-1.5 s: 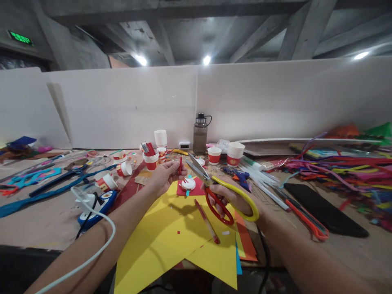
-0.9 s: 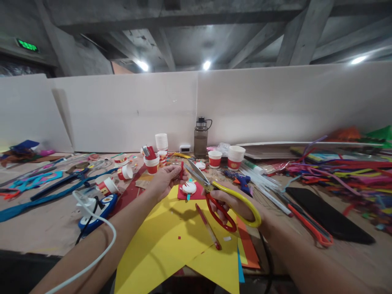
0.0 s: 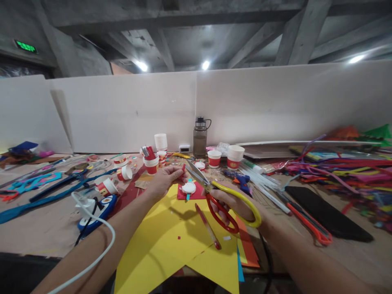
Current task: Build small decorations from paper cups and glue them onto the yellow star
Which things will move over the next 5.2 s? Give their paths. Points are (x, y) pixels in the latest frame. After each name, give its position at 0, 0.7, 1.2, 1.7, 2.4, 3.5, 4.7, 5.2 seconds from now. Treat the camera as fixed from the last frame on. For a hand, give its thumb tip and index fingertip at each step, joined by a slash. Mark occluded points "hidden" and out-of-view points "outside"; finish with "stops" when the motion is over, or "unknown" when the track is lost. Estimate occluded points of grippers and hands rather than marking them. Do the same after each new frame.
scissors with yellow and red handles: (214, 189) (213, 189) (216, 187) (215, 194) (213, 200) (213, 200) (213, 200) hidden
small red paper strip: (183, 169) (183, 171) (183, 172) (186, 173) (190, 177) (197, 179) (201, 173) (190, 174)
left hand: (185, 171)/(185, 175) (185, 172)/(184, 177) (184, 172)/(183, 176) (187, 173)/(187, 176) (193, 177)/(194, 184) (200, 186)/(199, 197) (191, 176)/(192, 189) (189, 173)/(192, 180)
right hand: (210, 191)/(216, 211) (209, 191)/(215, 205) (209, 188)/(215, 200) (218, 200)/(217, 192) (192, 174)/(194, 179) (201, 172)/(201, 176) (211, 163)/(211, 166) (195, 189)/(191, 189)

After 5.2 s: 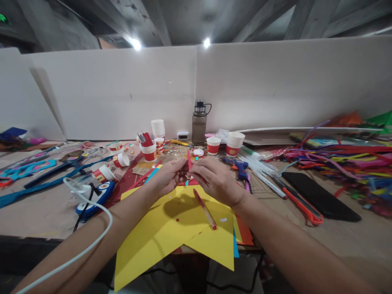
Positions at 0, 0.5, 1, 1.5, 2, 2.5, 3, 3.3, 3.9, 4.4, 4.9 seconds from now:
small red paper strip: (189, 159) (185, 158) (192, 161) (193, 166) (194, 165) (194, 166) (195, 166) (196, 166) (195, 167) (194, 167) (190, 162)
left hand: (188, 158)/(191, 165) (187, 157)/(189, 160) (195, 167)/(195, 176) (194, 171)/(196, 178) (194, 173)/(197, 175) (194, 173)/(197, 177) (196, 173)/(197, 178) (198, 169)/(200, 175) (197, 170)/(196, 174) (193, 166)/(190, 168) (193, 163)/(189, 166)
right hand: (194, 174)/(190, 174) (191, 178)/(186, 178) (196, 164)/(196, 166) (196, 164)/(194, 168) (196, 164)/(195, 165) (197, 164)/(196, 165) (197, 164)/(196, 160) (198, 163)/(196, 159) (198, 164)/(196, 163) (196, 169)/(195, 166) (195, 167)/(196, 164)

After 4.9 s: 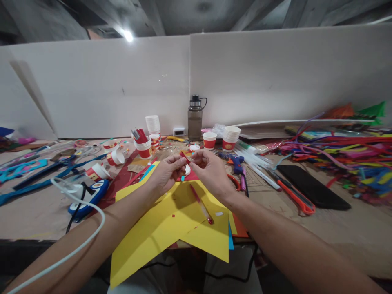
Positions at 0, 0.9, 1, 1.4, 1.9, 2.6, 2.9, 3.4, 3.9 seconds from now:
scissors with yellow and red handles: hidden (211, 173) (213, 169) (216, 164) (216, 174) (215, 176) stops
small red paper strip: (185, 158) (179, 155) (178, 154) (176, 152) (174, 152) (181, 158) stops
left hand: (188, 158)/(185, 162) (181, 158)/(182, 159) (182, 158)/(181, 159) (180, 155)/(177, 157) (177, 156)/(175, 155) (183, 161)/(180, 160) (183, 162)/(180, 162) stops
right hand: (190, 163)/(191, 160) (219, 181)/(219, 174) (219, 178)/(219, 168) (207, 177)/(203, 161) (207, 176)/(220, 192) (206, 179)/(220, 197) (207, 179)/(219, 196) (207, 180)/(218, 199) (207, 181)/(221, 199)

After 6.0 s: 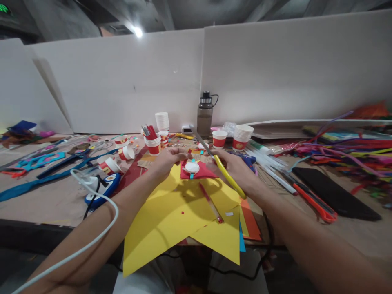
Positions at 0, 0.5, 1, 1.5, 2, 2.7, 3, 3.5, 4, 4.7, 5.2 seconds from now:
scissors with yellow and red handles: (217, 161) (214, 171) (213, 170) (213, 170) (213, 170) (223, 156) (218, 156) (213, 159) (218, 157) (219, 156) (218, 164)
small red paper strip: (189, 154) (185, 150) (183, 149) (183, 149) (181, 149) (191, 155) (201, 167) (201, 167) (199, 164) (197, 158) (178, 147)
left hand: (191, 155)/(189, 159) (186, 151)/(185, 153) (185, 151)/(179, 154) (184, 152)/(178, 155) (183, 152)/(179, 154) (192, 157)/(191, 161) (201, 170)/(199, 173) (198, 173)/(199, 174) (200, 161)/(199, 163) (200, 160)/(198, 164) (182, 146)/(180, 147)
right hand: (205, 167)/(204, 156) (202, 175)/(213, 182) (201, 177)/(210, 182) (201, 177)/(210, 182) (201, 176)/(212, 183) (208, 163)/(211, 158) (205, 169)/(205, 152) (201, 172)/(201, 156) (204, 163)/(207, 152) (204, 162)/(208, 153) (206, 167)/(211, 172)

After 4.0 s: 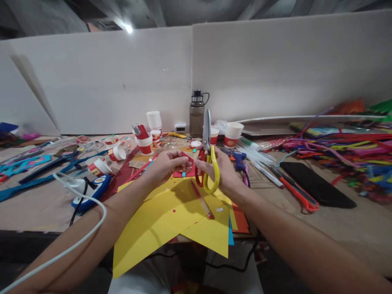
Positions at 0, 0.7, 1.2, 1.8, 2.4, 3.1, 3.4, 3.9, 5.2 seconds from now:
scissors with yellow and red handles: (207, 154) (208, 153) (207, 161) (202, 166) stops
small red paper strip: (189, 162) (187, 156) (169, 145) stops
left hand: (190, 159)/(189, 161) (190, 157)/(188, 161) (172, 144)/(170, 145) (167, 143)/(167, 143) stops
right hand: (193, 161)/(197, 150) (193, 159)/(197, 150) (195, 165)/(201, 169) (191, 172)/(200, 178) stops

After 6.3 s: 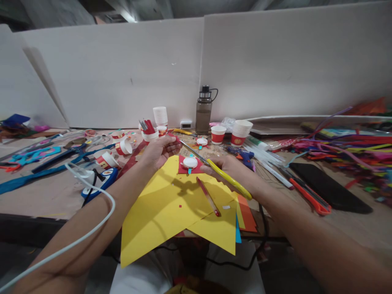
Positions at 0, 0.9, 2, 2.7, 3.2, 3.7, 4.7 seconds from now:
scissors with yellow and red handles: (211, 163) (211, 164) (211, 164) (211, 164) (211, 165) (211, 165) (212, 154)
small red paper strip: (177, 140) (177, 140) (178, 140) (178, 140) (177, 140) (177, 140) (200, 166)
left hand: (175, 139)/(174, 138) (175, 139)/(174, 138) (175, 138)/(174, 138) (176, 138)/(173, 137) (176, 138)/(174, 138) (175, 138)/(173, 137) (198, 175)/(198, 177)
right hand: (199, 170)/(204, 175) (200, 167)/(211, 177) (202, 169)/(208, 175) (201, 169)/(207, 176) (200, 169)/(206, 175) (201, 170)/(207, 173) (200, 165)/(202, 150)

